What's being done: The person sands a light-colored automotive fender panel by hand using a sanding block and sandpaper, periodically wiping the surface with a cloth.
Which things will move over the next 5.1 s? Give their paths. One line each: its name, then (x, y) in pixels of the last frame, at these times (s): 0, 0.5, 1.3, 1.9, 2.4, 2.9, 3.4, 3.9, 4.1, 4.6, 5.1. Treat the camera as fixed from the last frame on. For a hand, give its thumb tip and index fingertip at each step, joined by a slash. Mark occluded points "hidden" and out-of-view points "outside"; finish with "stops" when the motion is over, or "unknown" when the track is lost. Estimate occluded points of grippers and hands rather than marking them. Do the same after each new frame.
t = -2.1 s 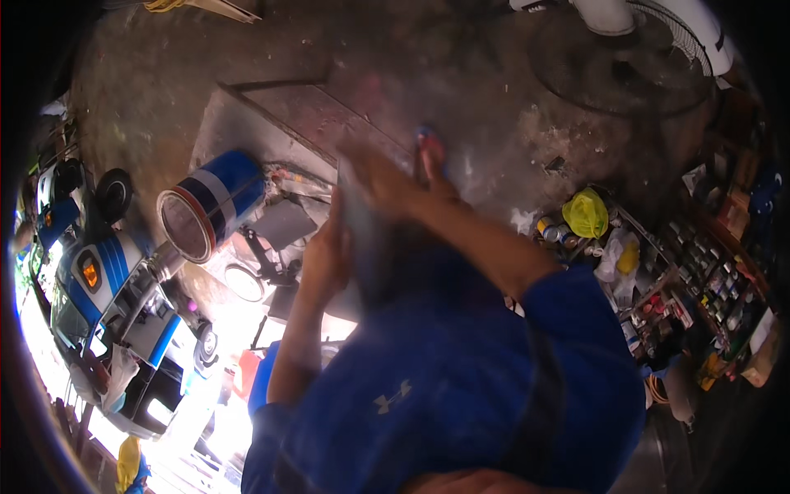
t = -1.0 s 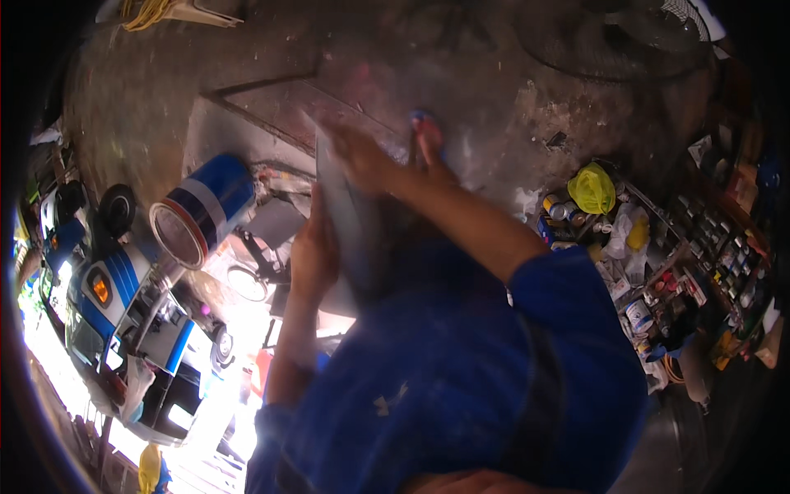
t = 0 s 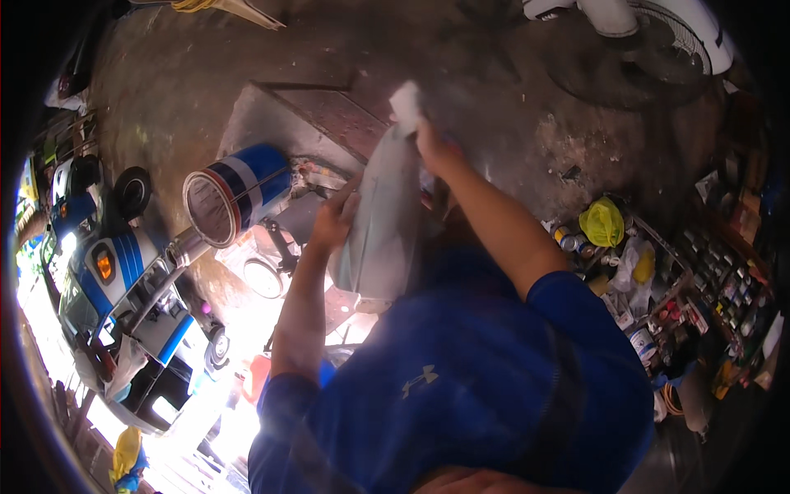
light gray fender panel: (383, 216) (388, 213) (393, 217) (391, 219) (386, 220) (400, 212) (392, 207) (398, 211) (393, 204) (400, 208) (393, 207)
sanding block with sandpaper: (406, 107) (435, 111) (426, 119) (423, 127) (401, 207) (430, 138) (387, 215) (428, 148) (384, 215) (437, 142) (435, 139)
left hand: (359, 200)/(358, 176) (413, 218)/(399, 171) (418, 233)/(392, 187) (409, 260)/(363, 216) (418, 249)/(360, 214) (418, 240)/(365, 206) (407, 245)/(357, 216) (411, 245)/(357, 213) (406, 247)/(353, 217) (407, 241)/(359, 213) (383, 243)/(346, 217)
right hand: (411, 108)/(392, 112) (439, 117)/(425, 112) (433, 122)/(425, 122) (418, 147)/(417, 126) (410, 234)/(400, 204) (421, 148)/(422, 123) (397, 232)/(394, 198) (413, 168)/(415, 142) (395, 234)/(391, 193) (417, 161)/(425, 133) (422, 141)/(427, 131)

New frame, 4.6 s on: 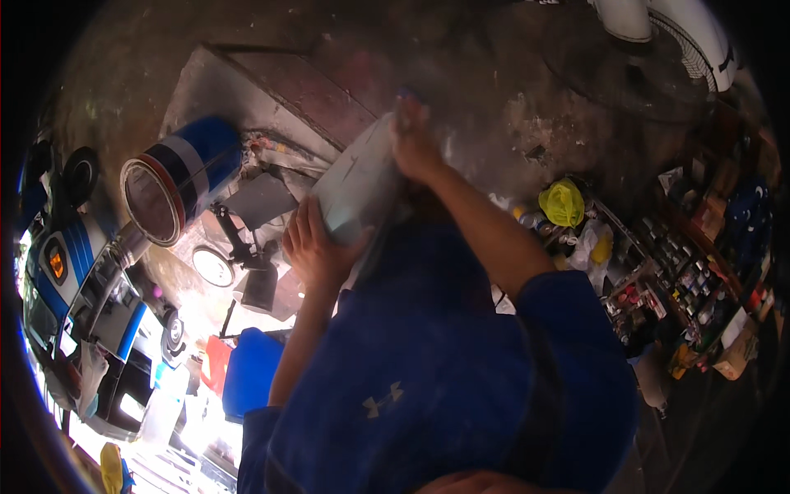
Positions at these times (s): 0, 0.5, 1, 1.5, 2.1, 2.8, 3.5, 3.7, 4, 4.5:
light gray fender panel: (360, 191) (352, 190) (314, 196) (308, 194) (326, 185) (326, 187) (325, 183) (319, 191) stops
sanding block with sandpaper: (401, 117) (400, 115) (330, 186) (319, 113) (332, 140) (341, 126) (343, 131) (330, 168) (329, 126) (328, 162)
left hand: (369, 228)/(315, 199) (342, 230)/(300, 204) (332, 209)/(295, 171) (310, 210)/(288, 180) (334, 191)/(310, 163) (328, 194)/(308, 168) (312, 206)/(300, 175) (309, 206)/(296, 174) (303, 210)/(289, 180) (298, 209)/(286, 183)
right hand: (379, 138)/(387, 107) (387, 116)/(390, 105) (331, 218)/(332, 177) (317, 134)/(320, 119) (333, 177)/(327, 139) (341, 153)/(332, 119) (338, 160)/(333, 129) (336, 187)/(331, 151) (313, 173)/(310, 139) (330, 193)/(323, 153)

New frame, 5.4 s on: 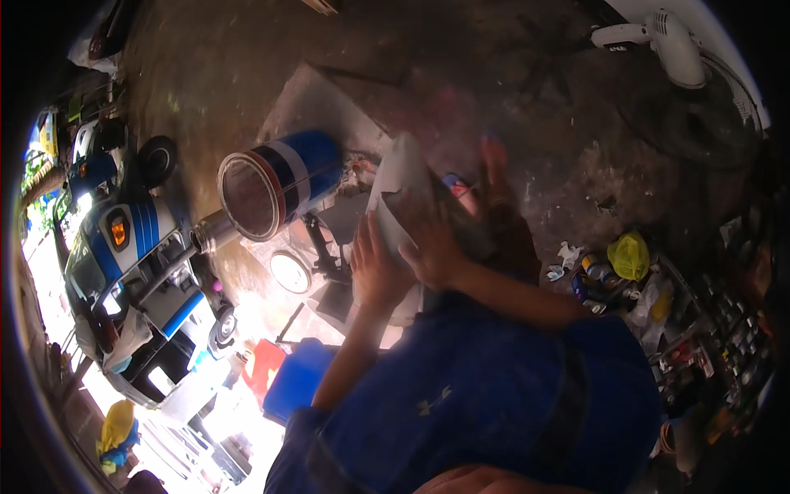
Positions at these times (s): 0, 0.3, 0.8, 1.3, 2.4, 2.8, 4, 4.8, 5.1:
sanding block with sandpaper: (397, 206) (404, 161) (412, 163) (412, 158) (395, 198) (407, 187) (400, 182) stops
left hand: (421, 255)/(367, 213) (423, 258)/(364, 213) (420, 259)/(369, 215) (406, 255)/(359, 219) (393, 246)/(358, 214) stops
right hand: (401, 236)/(395, 192) (403, 205)/(404, 166) (405, 181)/(404, 148) (407, 193)/(415, 155) (390, 223)/(398, 187) (398, 229)/(407, 186) (397, 219)/(409, 183) stops

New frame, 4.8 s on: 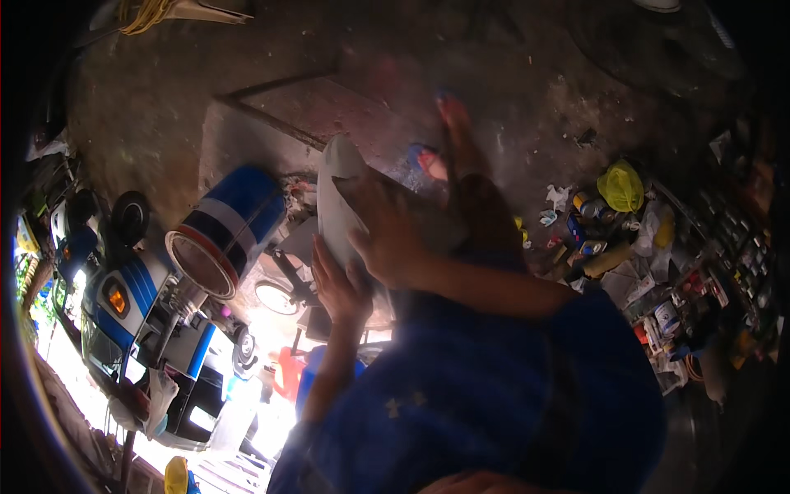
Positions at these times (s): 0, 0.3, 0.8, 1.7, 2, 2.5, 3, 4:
light gray fender panel: (343, 222) (342, 224) (341, 223) (340, 222) (341, 226) (350, 229) (372, 237) (354, 229)
sanding block with sandpaper: (348, 191) (345, 189) (347, 204) (336, 186) (336, 163) (352, 182) (417, 84) (357, 175)
right hand: (350, 232)/(354, 189) (350, 229)/(356, 186) (349, 230)/(358, 186) (346, 229)/(349, 186) (338, 208)/(347, 167) (361, 220)/(354, 183) (418, 103)/(405, 78) (344, 198)/(351, 158)

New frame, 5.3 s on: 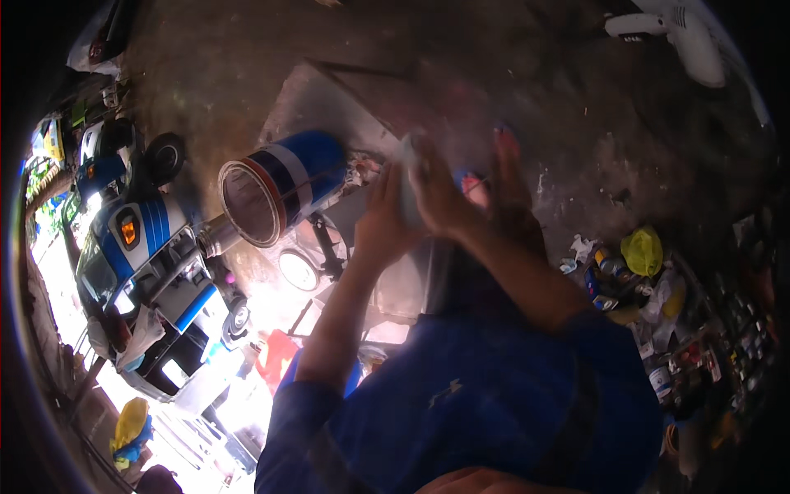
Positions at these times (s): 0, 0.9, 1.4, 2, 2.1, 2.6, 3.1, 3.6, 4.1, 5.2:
light gray fender panel: (413, 241) (395, 214) (400, 219) (399, 223) (395, 216) (398, 222) (394, 223) (395, 218) (388, 226) (397, 227)
sanding block with sandpaper: (413, 158) (409, 195) (409, 156) (415, 154) (412, 174) (414, 154) (407, 153) (411, 150) (405, 158) (411, 145)
left hand: (429, 225)/(393, 163) (425, 264)/(374, 206) (421, 267)/(371, 205) (423, 268)/(371, 206) (426, 270)/(373, 207) (424, 271)/(370, 206) (426, 275)/(373, 207) (430, 277)/(367, 211) (423, 288)/(358, 225) (428, 288)/(370, 220)
right hand: (410, 173)/(419, 144) (397, 231)/(410, 192) (396, 180)/(413, 151) (398, 182)/(419, 152) (400, 205)/(419, 168) (407, 174)/(420, 139) (395, 187)/(409, 149) (403, 183)/(420, 145) (394, 198)/(414, 150) (403, 185)/(417, 137)

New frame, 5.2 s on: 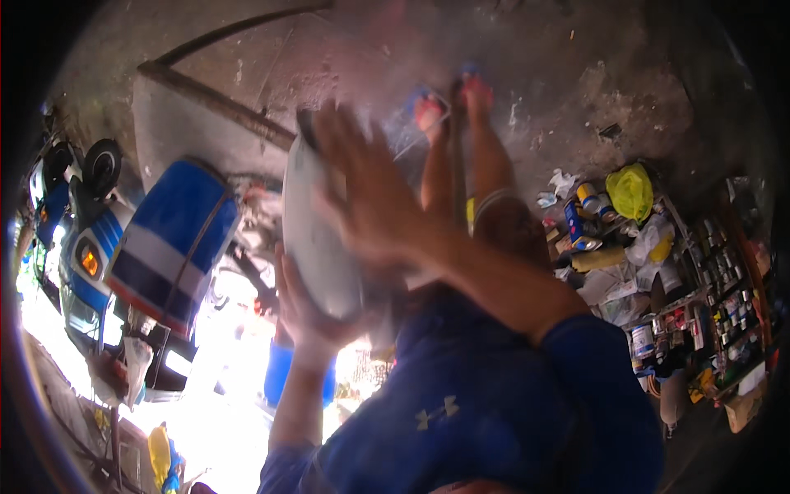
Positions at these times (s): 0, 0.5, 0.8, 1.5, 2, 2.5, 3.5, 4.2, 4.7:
light gray fender panel: (323, 245) (321, 237) (313, 237) (313, 241) (333, 235) (329, 245) (355, 258) (347, 246) (332, 240)
sanding block with sandpaper: (315, 136) (328, 204) (315, 205) (299, 188) (309, 97) (304, 138) (381, 143) (336, 136) (371, 144)
left hand: (378, 307)/(285, 254) (376, 296)/(282, 244) (374, 296)/(281, 246) (377, 301)/(281, 243) (374, 296)/(281, 240) (376, 307)/(279, 249) (349, 193)/(329, 144) (377, 252)/(308, 193) (349, 270)/(276, 179)
right hand: (314, 200)/(323, 121) (334, 253)/(330, 186) (322, 262)/(311, 200) (315, 234)/(302, 175) (303, 132)/(302, 80) (309, 179)/(297, 122) (370, 166)/(367, 120) (332, 184)/(336, 139) (407, 124)/(360, 121)

